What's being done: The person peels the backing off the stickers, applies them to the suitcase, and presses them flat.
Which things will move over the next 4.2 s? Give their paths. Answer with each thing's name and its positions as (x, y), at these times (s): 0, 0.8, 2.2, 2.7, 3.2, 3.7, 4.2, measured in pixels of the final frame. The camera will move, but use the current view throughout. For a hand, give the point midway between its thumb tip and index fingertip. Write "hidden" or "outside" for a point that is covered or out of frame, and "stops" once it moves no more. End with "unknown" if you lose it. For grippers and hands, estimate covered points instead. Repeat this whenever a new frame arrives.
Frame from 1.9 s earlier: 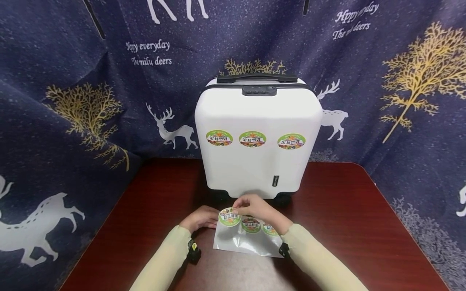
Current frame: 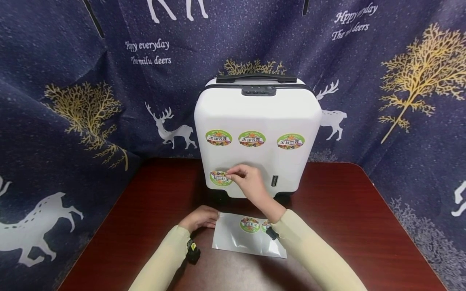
green oval sticker: (221, 178) (221, 170) stops
right hand: (225, 175) (225, 168) (224, 164) (224, 164) (227, 165) (231, 169) (233, 174)

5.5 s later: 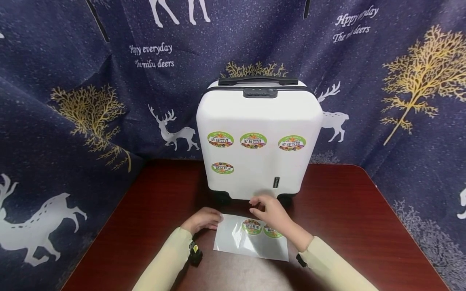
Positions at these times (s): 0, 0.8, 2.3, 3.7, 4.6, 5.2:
left hand: (222, 220) (222, 220) (225, 220) (238, 224) stops
right hand: (250, 208) (256, 221) (254, 226) (252, 228) (245, 225) (245, 225)

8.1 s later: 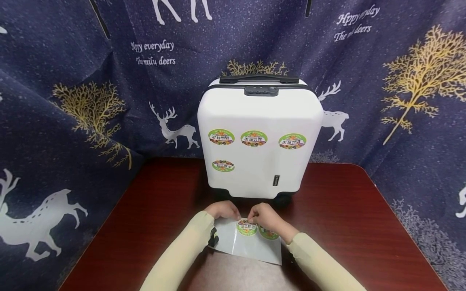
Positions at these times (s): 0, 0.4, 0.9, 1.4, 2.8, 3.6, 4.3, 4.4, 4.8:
green oval sticker: (247, 227) (247, 227) (247, 227) (248, 227) (247, 226) (249, 225) (255, 209) (254, 207) (252, 195)
right hand: (249, 223) (249, 223) (249, 224) (250, 224) (250, 223) (252, 220) (258, 206) (258, 204) (256, 192)

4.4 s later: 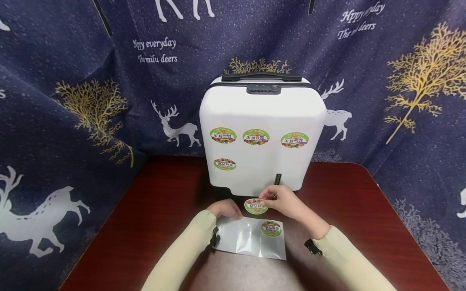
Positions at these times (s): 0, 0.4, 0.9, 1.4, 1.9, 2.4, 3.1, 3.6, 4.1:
green oval sticker: (256, 206) (253, 193) (253, 183) (253, 174) (252, 170) (251, 167) stops
right hand: (260, 203) (258, 191) (257, 180) (257, 172) (255, 168) (253, 166) (254, 163) stops

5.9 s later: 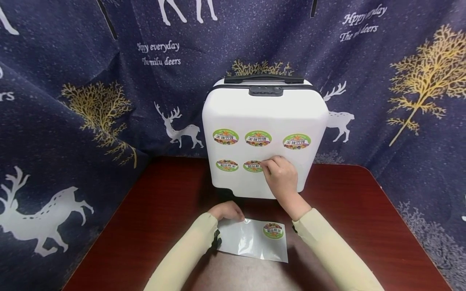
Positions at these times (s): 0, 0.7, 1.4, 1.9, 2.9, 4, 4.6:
right hand: (260, 162) (266, 169) (269, 193) (273, 209) (274, 225) stops

